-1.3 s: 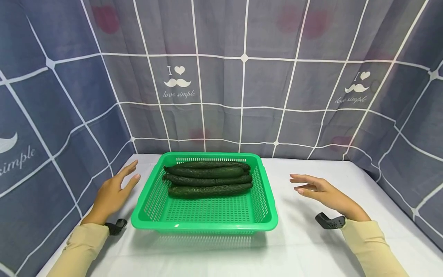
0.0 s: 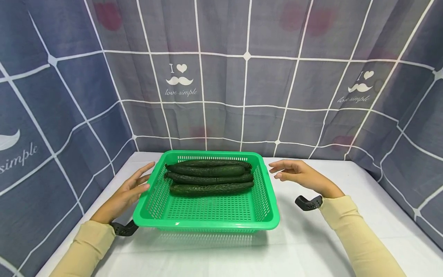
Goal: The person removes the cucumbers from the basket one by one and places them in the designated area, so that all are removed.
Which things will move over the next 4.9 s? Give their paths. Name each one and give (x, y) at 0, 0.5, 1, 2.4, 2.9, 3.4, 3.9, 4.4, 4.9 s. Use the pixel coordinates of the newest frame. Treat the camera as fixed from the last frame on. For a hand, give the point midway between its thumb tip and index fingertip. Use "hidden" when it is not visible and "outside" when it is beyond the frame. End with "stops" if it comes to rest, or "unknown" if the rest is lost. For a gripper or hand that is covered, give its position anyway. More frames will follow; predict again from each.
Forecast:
right hand: (274, 172) (258, 163) (238, 159) (212, 164) (212, 169) (209, 175) (210, 175) (209, 175) (209, 168)

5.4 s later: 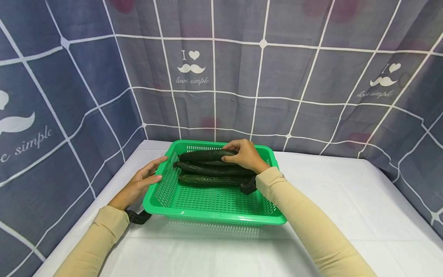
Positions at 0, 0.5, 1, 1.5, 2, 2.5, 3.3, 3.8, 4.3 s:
dark green cucumber: (217, 155) (218, 152) (221, 147) (230, 146) (244, 149) (267, 153) (292, 163) (299, 164) (306, 164)
right hand: (220, 155) (222, 152) (229, 148) (244, 147) (259, 150) (283, 155) (304, 163) (311, 165) (321, 165)

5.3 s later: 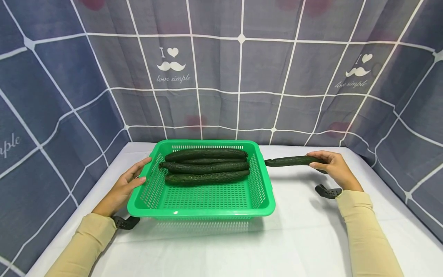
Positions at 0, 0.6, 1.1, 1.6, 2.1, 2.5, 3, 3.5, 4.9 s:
dark green cucumber: (298, 161) (292, 167) (290, 169) (290, 172) stops
right hand: (308, 161) (298, 166) (294, 170) (292, 172) (295, 162) (292, 158) (286, 163) (280, 162) (261, 166)

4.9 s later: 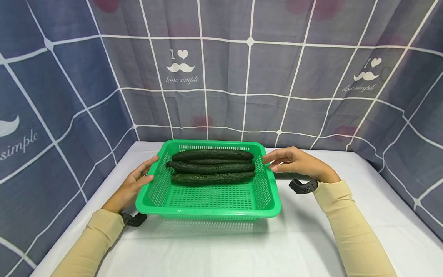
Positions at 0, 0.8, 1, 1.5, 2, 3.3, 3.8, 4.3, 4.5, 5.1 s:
right hand: (267, 167) (246, 155) (240, 151) (232, 141) (221, 137) (215, 155) (214, 160) (213, 158) (213, 156) (215, 152)

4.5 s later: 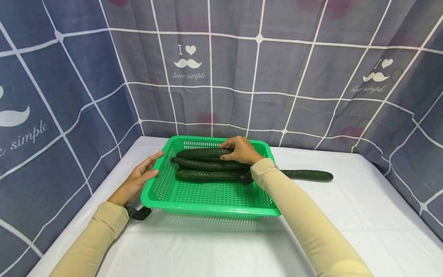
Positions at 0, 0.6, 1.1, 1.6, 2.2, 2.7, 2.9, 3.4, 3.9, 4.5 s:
dark green cucumber: (217, 153) (219, 149) (222, 145) (224, 143) (229, 141) (237, 142) (242, 142) (254, 144) (266, 149) (282, 156)
right hand: (218, 154) (220, 150) (223, 146) (227, 144) (237, 143) (248, 143) (254, 144) (268, 147) (280, 152) (295, 160)

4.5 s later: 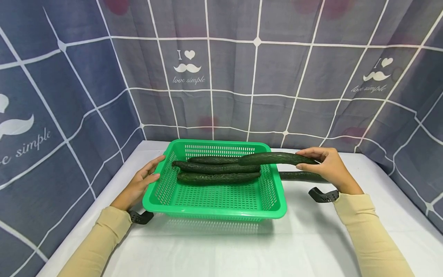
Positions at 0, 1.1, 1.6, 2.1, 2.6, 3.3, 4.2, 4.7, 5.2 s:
dark green cucumber: (282, 158) (308, 169) (320, 171) (324, 174) (317, 177) (307, 179) (305, 182) stops
right hand: (296, 161) (323, 173) (336, 174) (339, 179) (325, 181) (313, 181) (311, 185) (313, 183) (310, 180)

